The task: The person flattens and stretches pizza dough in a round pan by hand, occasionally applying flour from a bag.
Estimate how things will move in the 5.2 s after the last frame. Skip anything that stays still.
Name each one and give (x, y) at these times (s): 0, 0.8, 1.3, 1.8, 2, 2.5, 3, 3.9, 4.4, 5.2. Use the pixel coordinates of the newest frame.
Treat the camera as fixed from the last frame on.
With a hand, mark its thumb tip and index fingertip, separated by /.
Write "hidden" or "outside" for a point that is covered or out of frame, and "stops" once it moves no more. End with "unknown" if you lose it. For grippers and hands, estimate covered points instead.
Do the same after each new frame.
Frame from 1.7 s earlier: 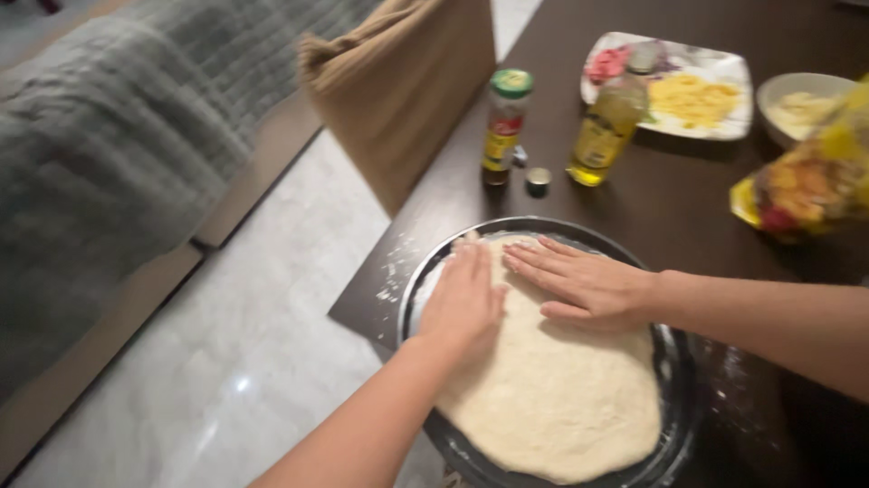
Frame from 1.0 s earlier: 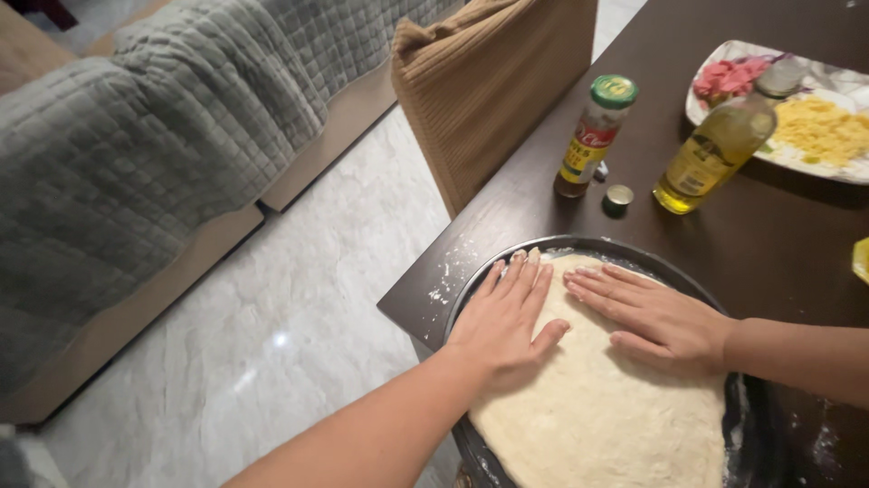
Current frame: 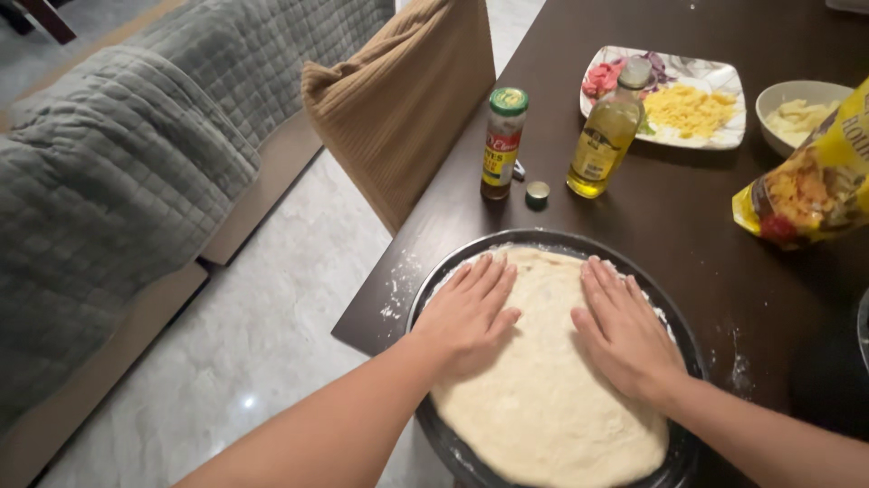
flattened pizza dough: (549, 369) (545, 387) (547, 376) (545, 392) (548, 366) (549, 346) (539, 356) (539, 364) (544, 354) (546, 368)
left hand: (516, 312)/(510, 263) (506, 323)/(475, 281) (494, 314)/(471, 271) (549, 354)/(528, 301) (547, 338)/(529, 289) (543, 318)/(534, 275) (514, 298)/(524, 268) (408, 306)/(425, 269) (396, 330)/(400, 282) (409, 357)/(381, 317)
right hand: (578, 313)/(587, 264) (592, 339)/(609, 290) (612, 332)/(620, 298) (587, 362)/(569, 316) (588, 347)/(585, 299) (573, 346)/(573, 301) (587, 344)/(560, 308) (517, 332)/(501, 288) (485, 331)/(459, 292) (448, 350)/(427, 312)

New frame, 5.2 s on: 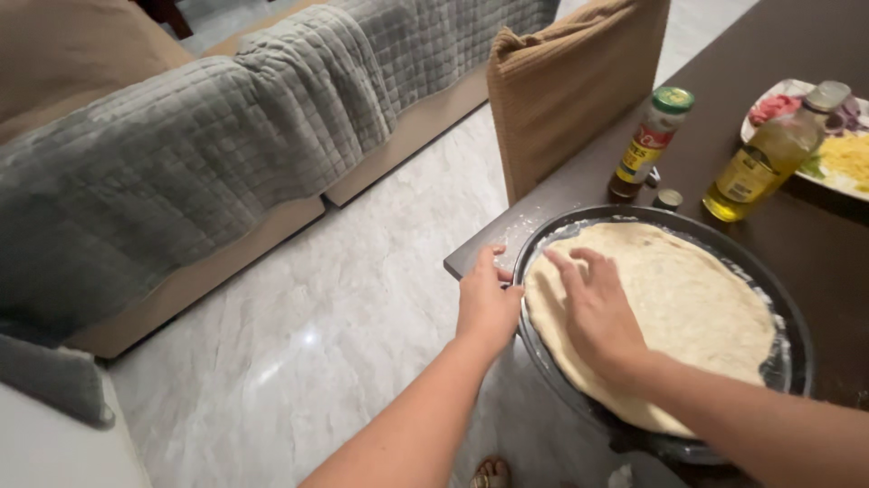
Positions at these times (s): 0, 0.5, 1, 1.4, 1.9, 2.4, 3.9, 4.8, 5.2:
flattened pizza dough: (649, 325) (652, 329) (657, 328) (653, 321) (654, 326) (656, 322) (657, 333) (668, 345) (670, 338)
left hand: (517, 289)/(501, 251) (518, 292)/(502, 250) (521, 292)/(505, 250) (521, 289)/(501, 255) (520, 292)/(503, 257) (519, 286)/(509, 252) (535, 305)/(521, 300) (537, 324)/(523, 319) (541, 317)/(525, 319)
right hand: (559, 289)/(550, 251) (584, 287)/(581, 249) (582, 303)/(558, 240) (555, 273)/(560, 221) (544, 273)/(555, 232) (555, 303)/(527, 250) (576, 290)/(566, 231) (578, 288)/(564, 233) (574, 301)/(568, 248)

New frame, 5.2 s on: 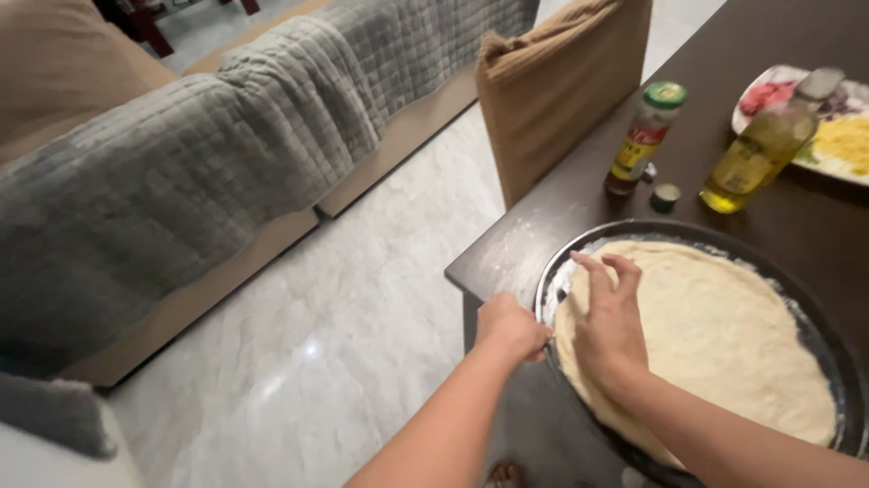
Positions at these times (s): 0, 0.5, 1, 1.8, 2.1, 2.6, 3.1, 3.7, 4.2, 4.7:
flattened pizza dough: (695, 352) (703, 371) (710, 369) (721, 375) (726, 377) (725, 371) (742, 382) (746, 390) stops
round black pizza pan: (703, 357) (713, 374) (717, 372) (725, 375) (729, 377) (730, 371) (745, 381) (750, 390) stops
left hand: (555, 331)/(538, 334) (557, 348)/(539, 353) (576, 363)/(557, 369) (552, 336)/(544, 332) (561, 354)/(549, 358) (574, 368)/(561, 372) (577, 369)/(566, 374) (579, 367)/(566, 371) (571, 370)/(558, 376) (587, 374)/(568, 377)
right hand: (589, 314)/(579, 258) (604, 295)/(616, 237) (603, 317)/(584, 253) (652, 326)/(637, 257) (661, 320)/(658, 249) (624, 315)/(617, 252) (629, 324)/(614, 262) (626, 356)/(618, 297) (634, 338)/(637, 275) (624, 332)/(606, 270)

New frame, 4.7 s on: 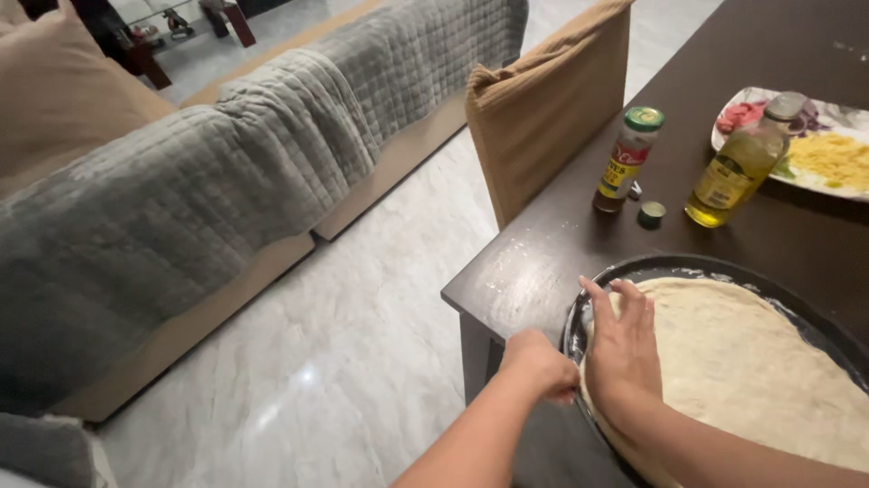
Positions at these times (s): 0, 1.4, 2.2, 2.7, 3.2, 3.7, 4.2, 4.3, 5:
flattened pizza dough: (725, 392) (717, 381) (722, 399) (722, 387) (719, 381) (717, 397) (672, 382) (687, 383) (717, 387)
round black pizza pan: (730, 392) (721, 382) (731, 400) (727, 393) (722, 384) (723, 404) (684, 386) (698, 386) (720, 390)
left hand: (576, 382)/(558, 386) (571, 377)/(556, 384) (575, 371)/(558, 376) (571, 329)/(551, 328) (559, 365)/(545, 378) (539, 357)/(540, 356) (522, 309)/(518, 313) (529, 334)/(516, 338) (567, 383)/(549, 396)
right hand: (609, 339)/(588, 280) (590, 351)/(572, 271) (641, 325)/(643, 262) (596, 314)/(580, 258) (611, 314)/(600, 253) (660, 328)/(667, 260) (696, 333)/(694, 269) (659, 331)/(659, 271) (602, 333)/(575, 276)

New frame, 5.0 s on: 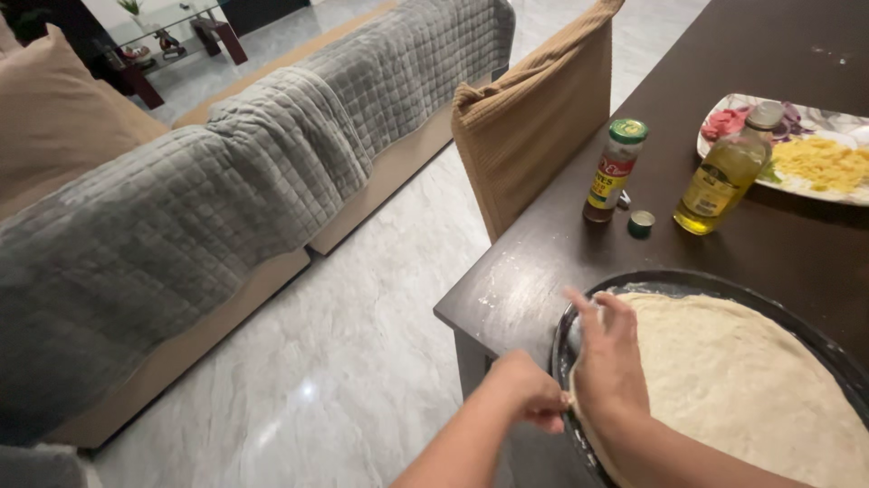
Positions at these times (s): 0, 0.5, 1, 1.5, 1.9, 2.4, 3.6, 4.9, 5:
flattened pizza dough: (720, 407) (729, 392) (709, 398) (711, 411) (719, 415) (719, 417) (712, 429) stops
round black pizza pan: (724, 407) (725, 393) (711, 395) (729, 409) (731, 414) (723, 417) (730, 429) (715, 427) (720, 424)
left hand: (569, 403)/(551, 417) (567, 401)/(553, 413) (553, 358)/(531, 355) (563, 353)/(550, 365) (573, 351)/(558, 366) (564, 358)/(546, 367) (555, 359)/(539, 365) (543, 366)/(528, 371) (551, 357)/(539, 365)
right hand: (601, 352)/(572, 295) (602, 375)/(579, 318) (629, 352)/(632, 289) (580, 359)/(570, 296) (649, 324)/(655, 286) (604, 323)/(643, 300) (592, 387)/(594, 334) (601, 323)/(589, 304) (615, 326)/(612, 291)

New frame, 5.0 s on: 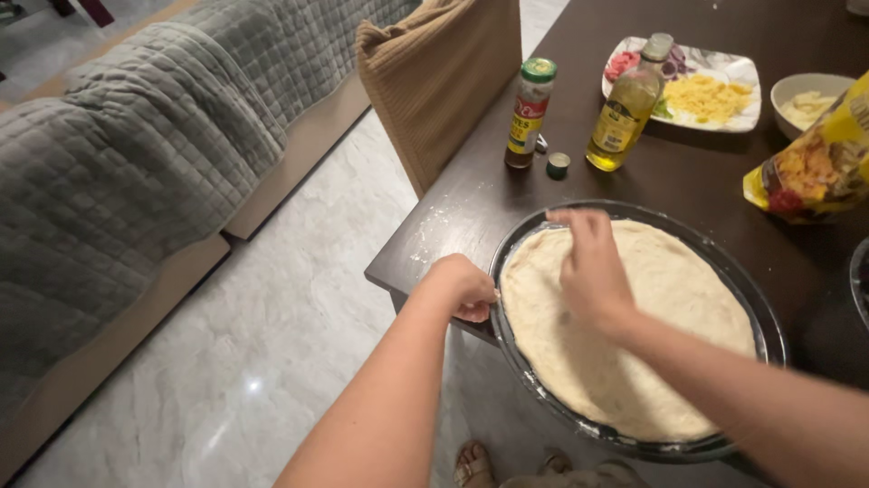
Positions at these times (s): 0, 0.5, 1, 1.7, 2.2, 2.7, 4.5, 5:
flattened pizza dough: (627, 329) (632, 314) (635, 322) (637, 329) (610, 304) (617, 301) (629, 317) (629, 317)
round black pizza pan: (638, 331) (646, 318) (645, 327) (648, 332) (615, 309) (623, 306) (630, 322) (630, 322)
left hand: (490, 296)/(479, 306) (495, 299)/(490, 310) (498, 302)/(489, 313) (491, 315)/(480, 323) (485, 325)/(482, 348) (496, 326)/(488, 343) (585, 191)/(607, 192) (692, 247)/(665, 226)
right hand: (544, 253)/(538, 219) (518, 286)/(502, 250) (555, 283)/(532, 245) (562, 323)/(553, 303) (557, 285)/(539, 262) (527, 290)/(515, 265) (638, 205)/(605, 191) (680, 241)/(640, 241)

